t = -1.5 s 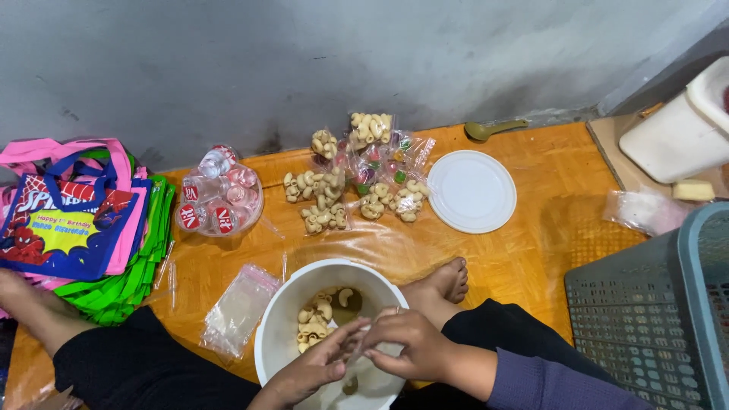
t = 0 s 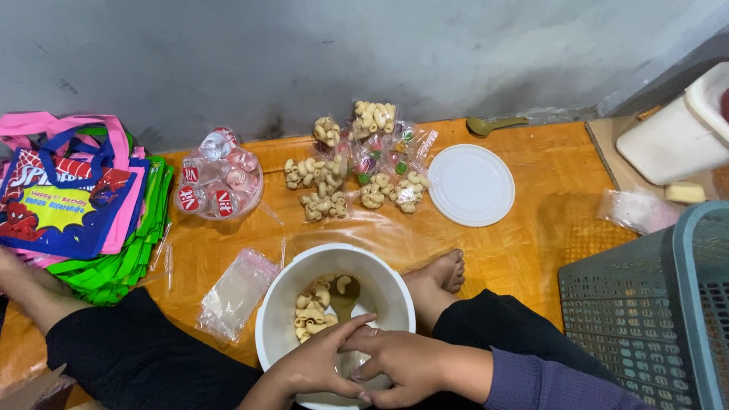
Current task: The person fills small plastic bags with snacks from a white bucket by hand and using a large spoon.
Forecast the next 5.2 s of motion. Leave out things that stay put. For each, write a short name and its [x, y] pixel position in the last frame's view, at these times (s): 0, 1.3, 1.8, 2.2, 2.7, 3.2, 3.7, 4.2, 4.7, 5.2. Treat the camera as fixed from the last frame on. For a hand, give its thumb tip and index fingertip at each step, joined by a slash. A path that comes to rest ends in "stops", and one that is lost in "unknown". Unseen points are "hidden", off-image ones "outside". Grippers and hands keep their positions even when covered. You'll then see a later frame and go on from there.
small clear plastic bag: [353, 364] [287, 304] [375, 343] [312, 303] [308, 298] [331, 314] [337, 318] [332, 314] [345, 320] [322, 311]
large olive-green spoon: [344, 307] [344, 307] [370, 296] [388, 288] [392, 297] [396, 309] [403, 302] [396, 304] [391, 304] [391, 309]
white plastic bucket: [335, 325] [335, 325] [403, 336] [373, 327] stops
left hand: [367, 395]/[377, 316] [315, 315]/[292, 271] [387, 357]/[373, 297] [328, 315]/[318, 273] [322, 308]/[313, 268] [351, 328]/[340, 281] [355, 332]/[346, 285] [353, 328]/[339, 279] [366, 333]/[352, 285] [344, 325]/[329, 281]
right hand: [363, 396]/[352, 390] [386, 373]/[350, 337] [388, 382]/[372, 360] [399, 320]/[378, 301] [377, 339]/[367, 336] [388, 337]/[385, 335] [388, 341]/[381, 339] [376, 327]/[369, 325] [371, 319]/[359, 316] [387, 296]/[377, 299]

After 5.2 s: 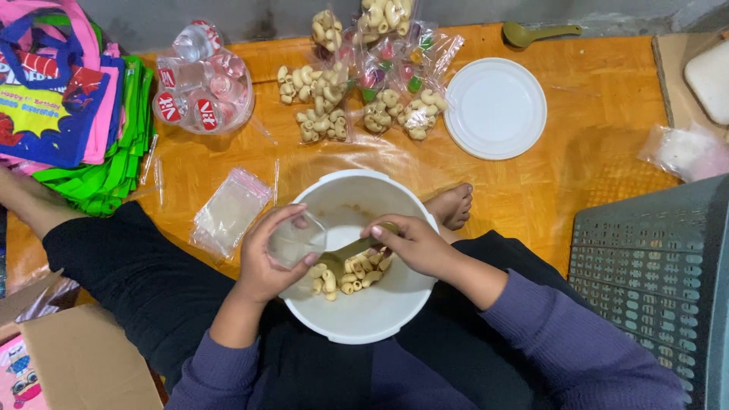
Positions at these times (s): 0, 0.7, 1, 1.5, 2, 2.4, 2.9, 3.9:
small clear plastic bag: [296, 240] [301, 242] [305, 241] [295, 238] [306, 249] [315, 254] [310, 254] [302, 244]
large olive-green spoon: [352, 249] [413, 216] [370, 239] [346, 233] [361, 246] [366, 240] [358, 252] [380, 234]
left hand: [319, 256]/[305, 208] [316, 262]/[303, 207] [322, 258]/[307, 209] [317, 251]/[300, 204] [331, 263]/[310, 214] [341, 269]/[320, 220] [334, 266]/[315, 219] [321, 254]/[305, 210]
right hand: [373, 229]/[363, 231] [492, 186]/[467, 198] [453, 285]/[433, 270] [360, 237]/[356, 235] [353, 247]/[347, 240] [360, 243]/[353, 237] [361, 235]/[356, 236] [499, 339]/[471, 305]

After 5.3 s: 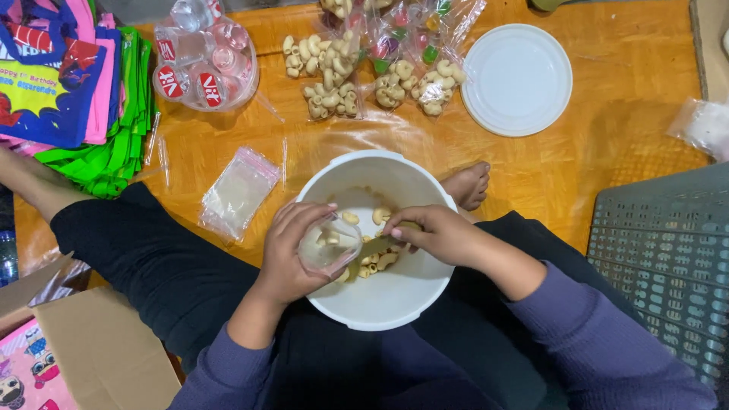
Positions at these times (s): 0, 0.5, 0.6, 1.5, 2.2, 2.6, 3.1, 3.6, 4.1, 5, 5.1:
small clear plastic bag: [330, 245] [313, 233] [316, 234] [328, 235] [329, 235] [318, 234] [326, 240] [302, 228] [319, 234] stops
large olive-green spoon: [374, 246] [433, 232] [440, 228] [421, 244] [428, 242] [390, 227] [368, 241] [377, 249] [430, 221] [344, 266] [351, 268]
left hand: [355, 258]/[337, 208] [335, 246]/[314, 200] [339, 247]/[319, 199] [345, 253]/[335, 210] [346, 250]/[332, 209] [340, 245]/[326, 202] [349, 254]/[331, 204] [325, 235]/[303, 193] [340, 246]/[321, 200] stops
right hand: [395, 231]/[387, 232] [485, 200]/[477, 201] [508, 174]/[495, 192] [538, 282]/[479, 250] [528, 324]/[484, 273] [404, 240]/[403, 226] [362, 245]/[354, 234] [415, 209]/[397, 211] [553, 240]/[533, 226] [358, 262]/[350, 257] [355, 273]/[347, 274]

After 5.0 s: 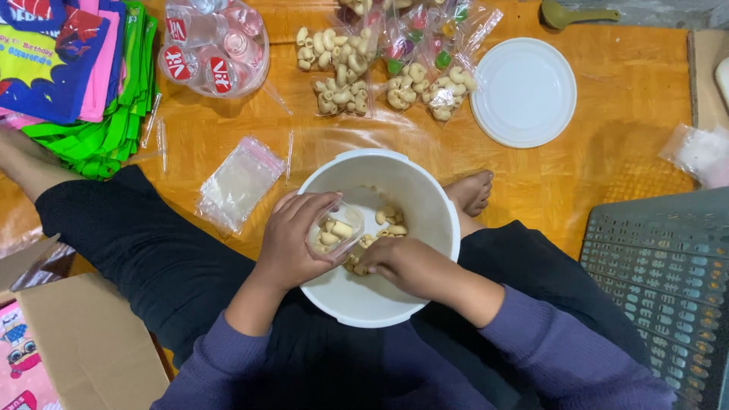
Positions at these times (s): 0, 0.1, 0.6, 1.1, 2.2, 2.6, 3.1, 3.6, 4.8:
large olive-green spoon: [358, 265] [363, 268] [366, 258] [369, 250] [459, 232] [468, 224] [463, 262] [416, 217] [374, 258]
left hand: [354, 246]/[340, 196] [355, 246]/[340, 197] [356, 247]/[341, 200] [356, 247]/[341, 200] [355, 245]/[343, 201] [356, 246]/[345, 203] [360, 250]/[348, 210] [337, 229]/[343, 207] [337, 224]/[341, 205]
right hand: [372, 262]/[364, 257] [368, 274]/[358, 274] [369, 263]/[362, 262] [381, 240]/[368, 237] [499, 176]/[485, 189] [545, 159]/[520, 180] [573, 318]/[526, 284] [445, 227]/[439, 222] [371, 240]/[367, 241]

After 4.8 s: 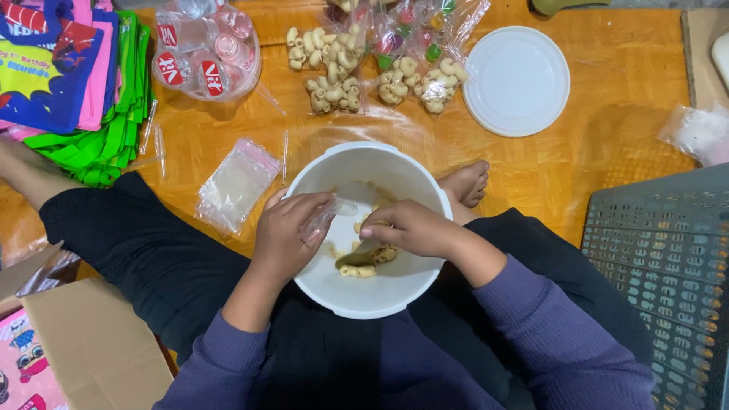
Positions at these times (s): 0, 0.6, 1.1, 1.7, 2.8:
large olive-green spoon: [367, 249] [378, 246] [438, 212] [442, 212] [365, 233]
left hand: [329, 217]/[332, 199] [342, 231]/[328, 187] [343, 231]/[337, 193] [346, 232]/[337, 192] [337, 220]/[334, 192]
right hand: [363, 232]/[360, 233] [399, 210]/[385, 218] [540, 171]/[485, 189] [514, 251]/[487, 228] [379, 223]/[379, 219]

